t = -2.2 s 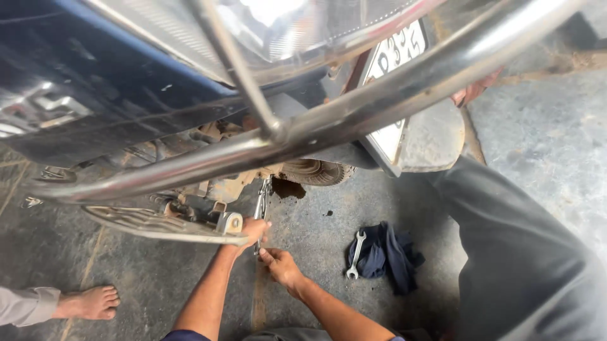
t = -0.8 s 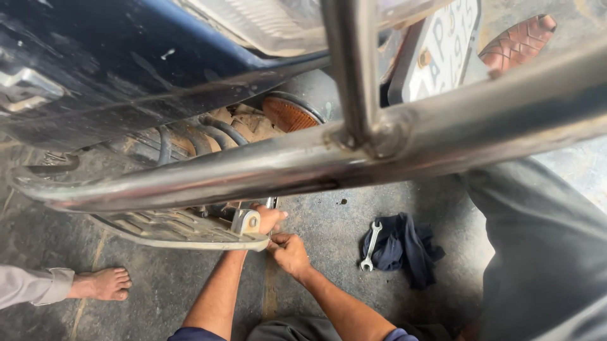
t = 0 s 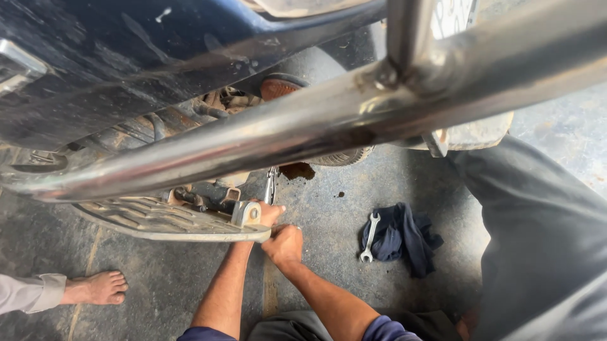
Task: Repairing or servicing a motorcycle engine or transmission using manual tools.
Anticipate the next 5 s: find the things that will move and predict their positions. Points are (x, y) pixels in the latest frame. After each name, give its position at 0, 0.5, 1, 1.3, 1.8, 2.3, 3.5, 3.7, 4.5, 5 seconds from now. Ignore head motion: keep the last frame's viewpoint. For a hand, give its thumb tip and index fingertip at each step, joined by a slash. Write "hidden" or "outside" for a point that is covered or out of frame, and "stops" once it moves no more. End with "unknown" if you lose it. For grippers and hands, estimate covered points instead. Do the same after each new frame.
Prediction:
silver locking pliers: (270, 192) (271, 191) (271, 195) (271, 192) (276, 180) (275, 191) (278, 190) (276, 189) stops
open-ended steel spanner: (370, 237) (370, 237) (370, 237) (370, 237) (370, 237) (352, 243) (298, 194) (292, 191) (266, 178) (271, 215)
left hand: (282, 207)/(273, 224) (283, 207)/(275, 222) (284, 211)/(276, 225) (285, 208)/(281, 212) (289, 203)/(280, 204) (280, 196)/(274, 198) (280, 199)/(277, 202) stops
right hand: (263, 236)/(271, 240) (264, 233)/(269, 232) (267, 242)/(270, 248) (267, 238)/(274, 246) (317, 263)/(334, 269) (354, 256)/(367, 243) (296, 190)/(300, 189) (285, 164)/(290, 161) (262, 182)/(265, 178) (269, 225)/(278, 219)

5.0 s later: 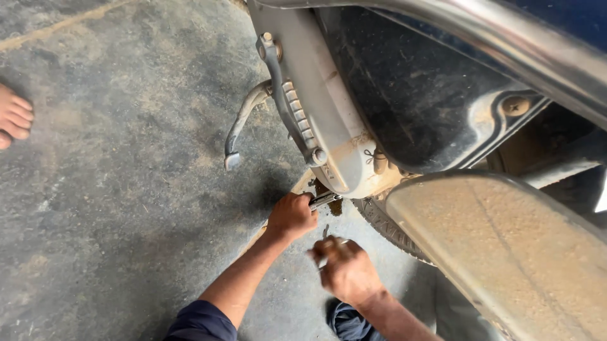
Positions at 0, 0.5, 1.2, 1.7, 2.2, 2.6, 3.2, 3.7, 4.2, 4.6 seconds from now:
open-ended steel spanner: (324, 239) (331, 235) (341, 230) (387, 208) (369, 214) (343, 226) (367, 214) (392, 215) (366, 212) (346, 233)
right hand: (316, 247)/(324, 247) (403, 212)/(385, 218) (334, 248)/(331, 243) (408, 209)/(394, 212) (374, 222)/(368, 216) (339, 236)/(343, 232) (358, 227)/(356, 226) (400, 224)/(394, 224) (362, 225)/(358, 224) (336, 249)/(337, 245)

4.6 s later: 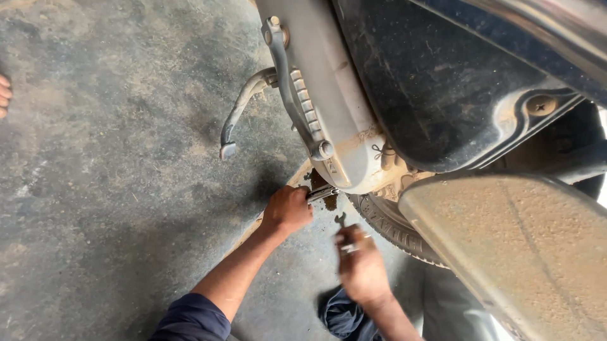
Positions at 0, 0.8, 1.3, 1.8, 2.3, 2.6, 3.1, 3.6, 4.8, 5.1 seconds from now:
silver locking pliers: (319, 194) (318, 190) (317, 189) (316, 192) (315, 193) (310, 200) (316, 267) outside outside outside
open-ended steel spanner: (342, 226) (380, 199) (339, 220) (341, 328) outside outside (324, 323) (321, 318) stops
left hand: (300, 206)/(303, 205) (304, 203)/(302, 202) (306, 198)/(302, 200) (307, 213)/(292, 210) (314, 220)/(290, 221) (314, 224)/(296, 218) (313, 291)/(291, 298) outside outside outside
right hand: (333, 242)/(334, 239) (385, 205)/(369, 210) (333, 229)/(336, 228) (344, 316)/(337, 332) outside outside outside/(351, 326) outside outside outside

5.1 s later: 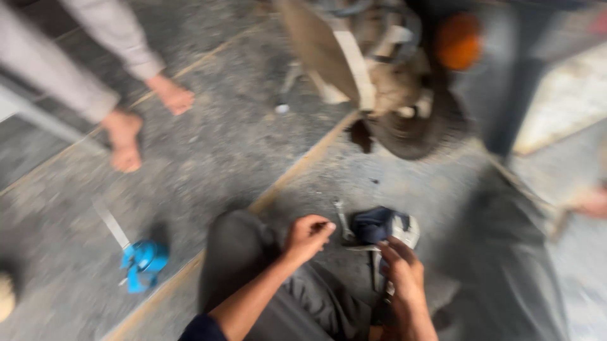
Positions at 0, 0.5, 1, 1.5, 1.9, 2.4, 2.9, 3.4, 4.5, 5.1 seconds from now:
silver locking pliers: (396, 242) (386, 238) (386, 256) stops
dark blue rag: (374, 224) (374, 224) (374, 224) (374, 224) (374, 224) (361, 232) (397, 223) (349, 244) stops
scooter rear wheel: (417, 118) (417, 118) (417, 118) (411, 116) (404, 114) stops
left hand: (333, 227)/(331, 224) (322, 261)/(322, 246) (320, 266)/(318, 252) (318, 266)/(315, 254) (322, 262)/(322, 250) (321, 261)/(322, 248) (320, 264)/(320, 252) stops
right hand: (385, 247)/(390, 240) (326, 248)/(330, 238) (352, 254)/(362, 258) (421, 119)/(461, 112) (371, 184)/(411, 175) (358, 232)/(368, 223) (443, 222)/(430, 211) (372, 255)/(377, 240) (379, 269)/(386, 250) (380, 270)/(387, 249)

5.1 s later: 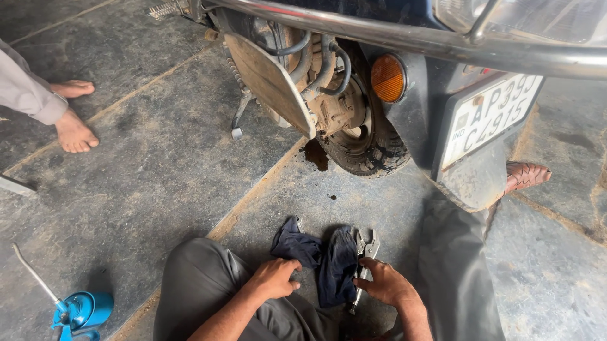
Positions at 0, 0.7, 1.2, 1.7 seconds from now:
left hand: (298, 286)/(298, 268) (297, 288)/(292, 280) (295, 287)/(293, 274) (298, 290)/(296, 276)
right hand: (354, 283)/(360, 261) (357, 270)/(379, 230) (349, 277)/(360, 252) (353, 276)/(361, 252)

